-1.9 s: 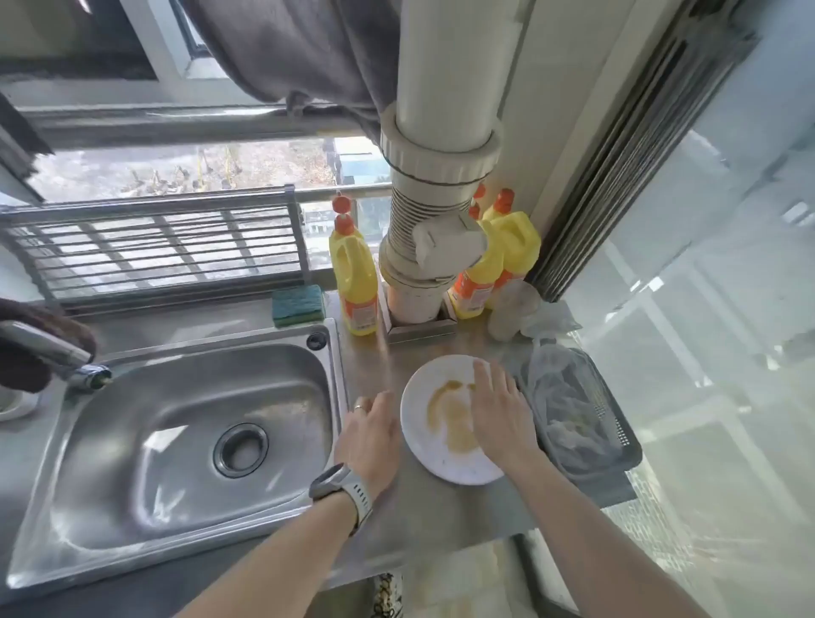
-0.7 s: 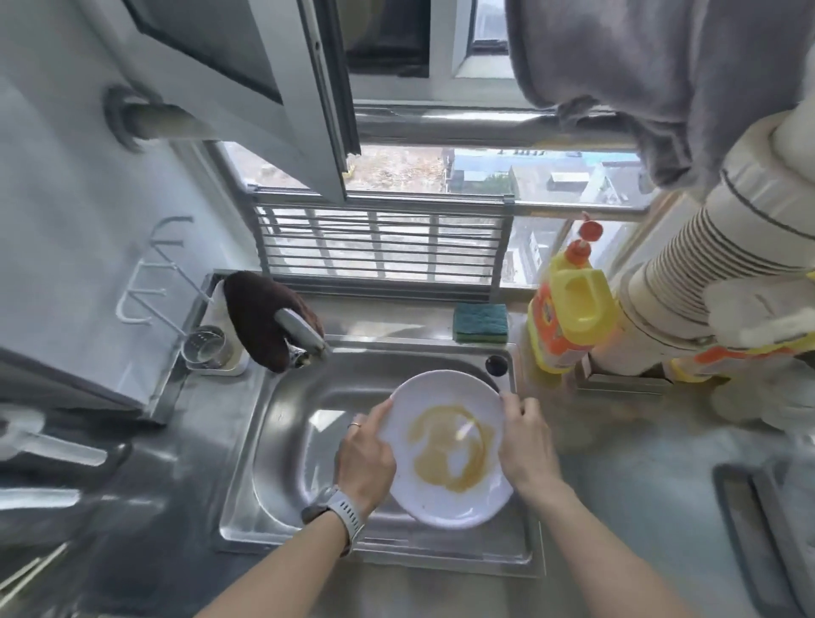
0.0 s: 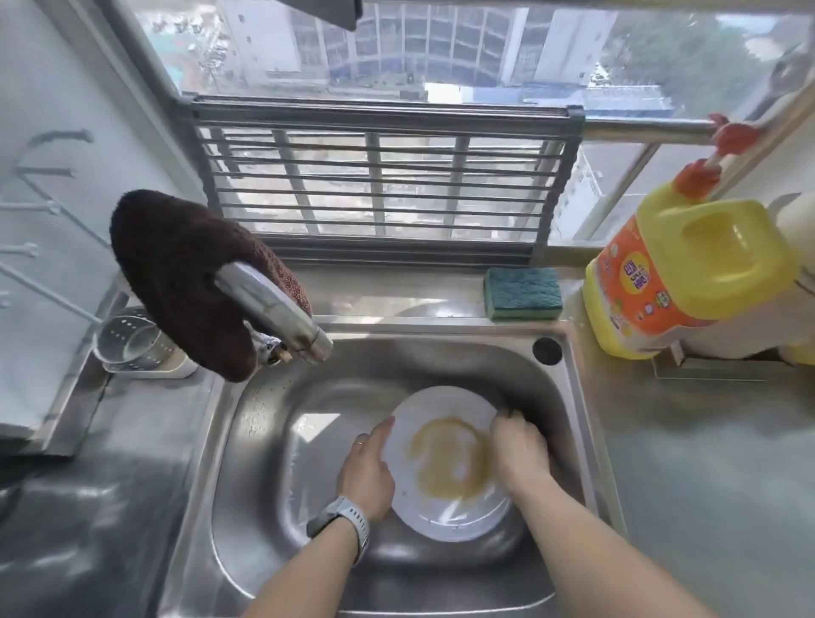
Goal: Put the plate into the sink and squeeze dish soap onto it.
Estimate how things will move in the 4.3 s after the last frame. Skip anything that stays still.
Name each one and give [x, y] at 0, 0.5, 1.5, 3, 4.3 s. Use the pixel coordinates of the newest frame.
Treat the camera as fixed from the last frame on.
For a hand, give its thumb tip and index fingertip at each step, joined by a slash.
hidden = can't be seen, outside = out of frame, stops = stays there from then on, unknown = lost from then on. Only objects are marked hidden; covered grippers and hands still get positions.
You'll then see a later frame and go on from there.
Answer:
yellow dish soap bottle with red pump: [681, 274] [681, 274] [631, 371] [334, 509] outside
left hand: [375, 465]/[386, 417] [460, 432]/[457, 402] [722, 282]/[701, 283] [295, 537]/[304, 515] [767, 510]/[800, 514]
right hand: [515, 423]/[505, 414] [567, 418]/[559, 396] [789, 289]/[784, 270] [376, 471]/[364, 479] outside

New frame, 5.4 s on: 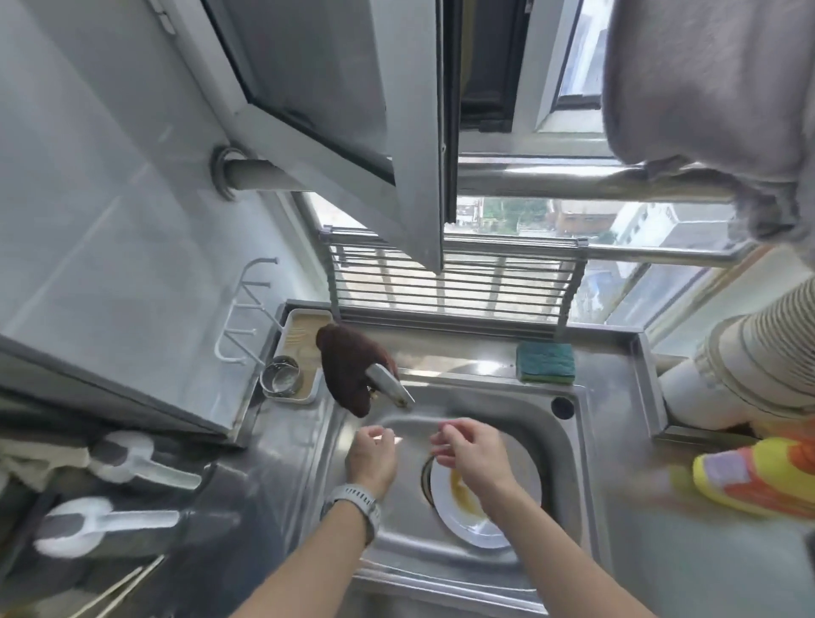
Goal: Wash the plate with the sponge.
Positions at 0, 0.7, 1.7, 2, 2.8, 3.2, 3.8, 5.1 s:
green scouring sponge: [545, 362] [545, 362] [545, 362] [533, 361] [482, 467] [482, 471] [447, 464] [452, 497]
left hand: [385, 433]/[387, 435] [375, 405]/[361, 405] [407, 455]/[404, 460] [421, 467]/[419, 470] [431, 495]/[423, 488] stops
right hand: [450, 432]/[437, 433] [365, 397]/[370, 403] [492, 432]/[491, 430] [542, 380]/[537, 351] [485, 483]/[487, 453] [490, 489]/[488, 461] [456, 477]/[458, 464] [444, 505]/[459, 487]

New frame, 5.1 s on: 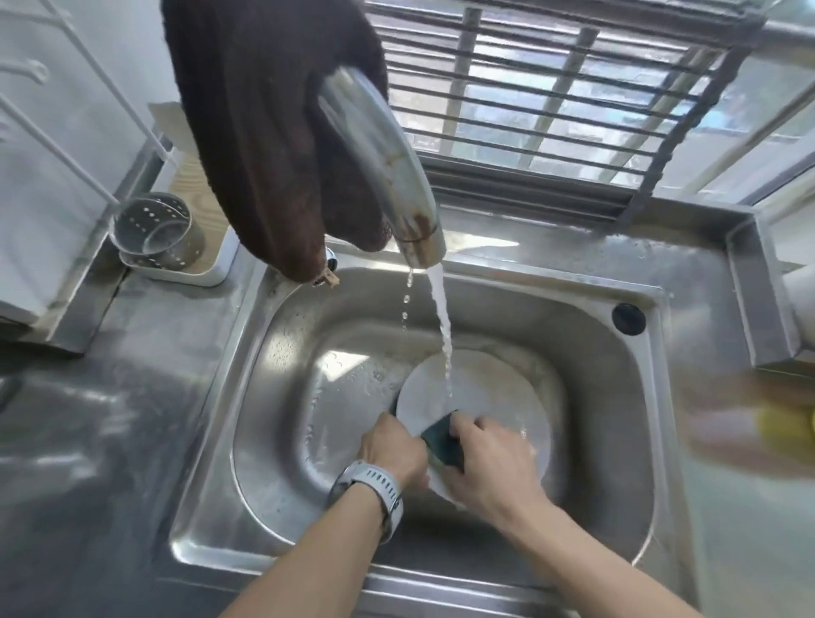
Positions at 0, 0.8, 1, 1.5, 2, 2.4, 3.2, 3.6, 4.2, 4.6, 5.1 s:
white round plate: [474, 427] [467, 422] [467, 427] [470, 431] [459, 429] [467, 434] [461, 417] [451, 423] [465, 427] [455, 432] [452, 424]
green scouring sponge: [443, 441] [427, 405] [487, 411] [421, 413] [456, 377] [482, 383] [488, 375] [473, 455] [465, 357] [464, 371] [467, 433]
left hand: [409, 445]/[400, 431] [406, 440]/[398, 422] [406, 438]/[398, 422] [407, 436]/[394, 424] [398, 433]/[387, 423] [408, 444]/[401, 427] [418, 414]/[408, 397] [397, 386]/[399, 393] [382, 364]/[401, 375] [377, 379]/[393, 389] [375, 366]/[397, 384]
right hand: [433, 454]/[455, 427] [422, 411]/[428, 382] [485, 422]/[492, 392] [418, 426]/[422, 395] [454, 387]/[460, 363] [476, 394]/[491, 364] [483, 384]/[499, 353] [469, 461]/[471, 419] [463, 373]/[468, 332] [457, 381]/[463, 350] [470, 439]/[473, 390]

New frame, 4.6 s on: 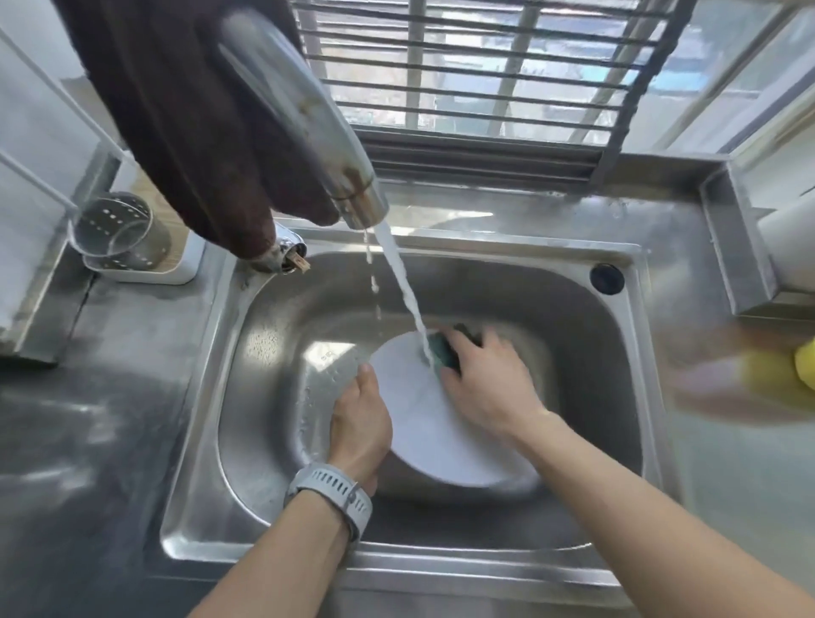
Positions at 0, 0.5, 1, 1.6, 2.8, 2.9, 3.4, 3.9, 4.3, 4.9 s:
white round plate: [442, 408] [439, 401] [456, 392] [431, 397] [449, 376] [436, 385] [459, 398] [432, 379] [423, 383] [401, 350]
green scouring sponge: [448, 348] [454, 408] [400, 390] [443, 328] [428, 412] [474, 391] [387, 346] [505, 353] [502, 356] [431, 394]
left hand: [361, 363]/[380, 373] [357, 350]/[384, 368] [354, 347]/[386, 370] [343, 358]/[367, 372] [355, 344]/[380, 351] [347, 350]/[372, 350] [357, 354]/[383, 371] [378, 379]/[372, 354] [385, 389]/[359, 366] [420, 325]/[435, 358]
right hand: [443, 358]/[447, 328] [458, 414]/[458, 365] [403, 388]/[394, 345] [447, 353]/[452, 322] [424, 433]/[419, 381] [473, 412]/[471, 372] [383, 357]/[392, 320] [491, 361]/[502, 330] [492, 382]/[497, 323] [450, 409]/[405, 393]

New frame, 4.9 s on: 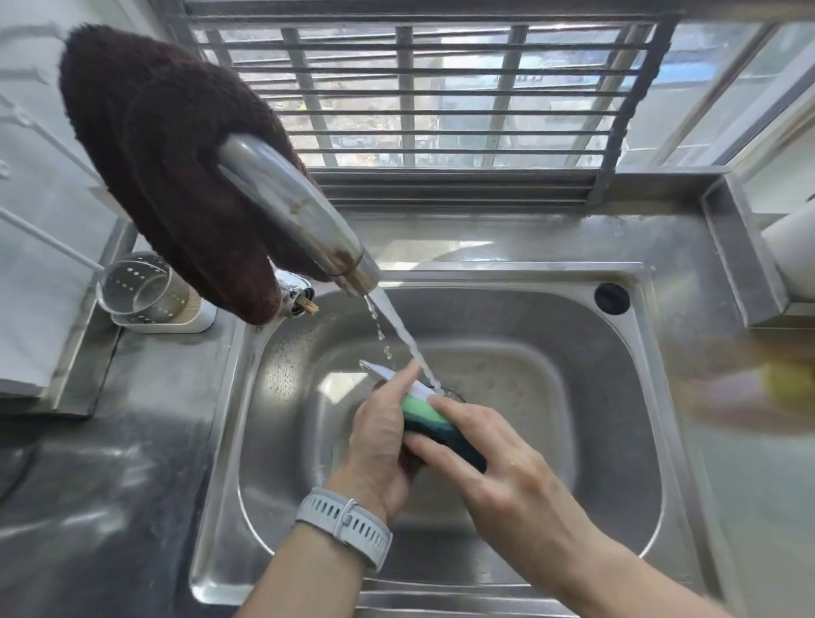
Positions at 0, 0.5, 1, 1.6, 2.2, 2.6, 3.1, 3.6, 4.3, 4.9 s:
white round plate: [410, 385] [428, 436] [431, 457] [416, 439] [446, 418] [446, 395] [435, 405] [459, 428] [448, 447] [432, 400]
green scouring sponge: [441, 429] [452, 427] [409, 362] [434, 336] [450, 372] [383, 396] [497, 377] [390, 369] [430, 328] [508, 466]
left hand: [427, 359]/[444, 390] [386, 360]/[416, 379] [391, 377]/[413, 430] [359, 381]/[384, 416] [393, 377]/[419, 386] [350, 371]/[410, 367] [385, 409]/[390, 395] [395, 413]/[411, 395] [397, 431]/[410, 413] [375, 391]/[385, 370]
right hand: [459, 445]/[415, 429] [447, 439]/[444, 389] [417, 379]/[420, 338] [438, 334]/[443, 313] [447, 382]/[459, 342] [378, 413]/[367, 376] [501, 392]/[501, 353] [392, 387]/[383, 347] [431, 330]/[426, 313] [505, 438]/[498, 432]

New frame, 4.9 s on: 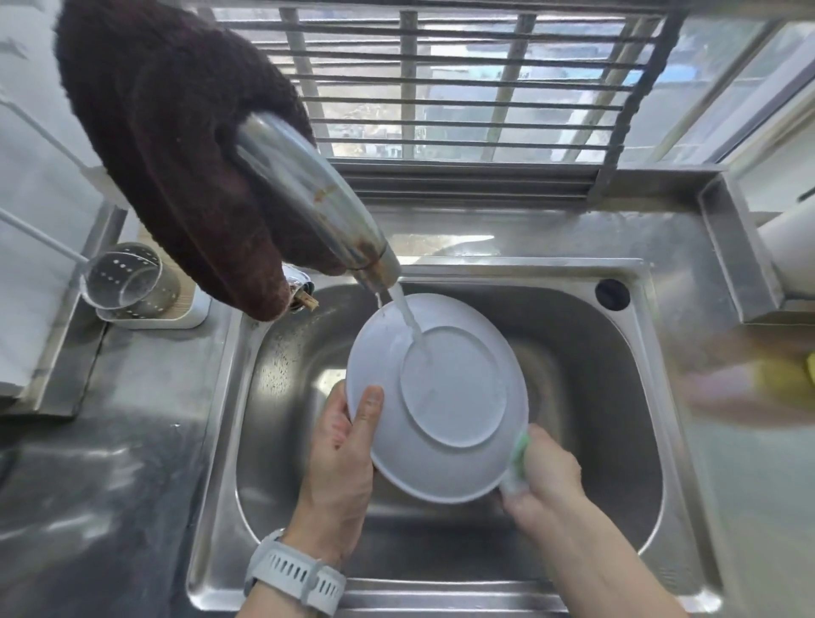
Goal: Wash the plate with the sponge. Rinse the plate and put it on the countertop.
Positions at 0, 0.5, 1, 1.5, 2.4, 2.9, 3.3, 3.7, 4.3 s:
white round plate: [437, 398] [483, 361] [444, 391] [438, 408] [445, 401] [434, 403] [492, 383] [406, 422] [476, 388]
green scouring sponge: [516, 464] [469, 485] [498, 439] [528, 390] stops
left hand: [379, 389]/[388, 367] [461, 382]/[454, 395] [410, 437]/[447, 437] [397, 411]/[358, 371] [344, 357]/[382, 370] [373, 360]/[384, 379] [421, 331]/[428, 370] [378, 395]/[340, 373] [390, 336]/[397, 386]
right hand: [506, 434]/[498, 428] [459, 452]/[437, 448] [522, 361]/[515, 362] [507, 409]/[491, 401] [408, 381]/[406, 328] [437, 429]/[440, 373] [547, 386]/[574, 318] [464, 384]/[457, 394] [549, 362]/[551, 392]

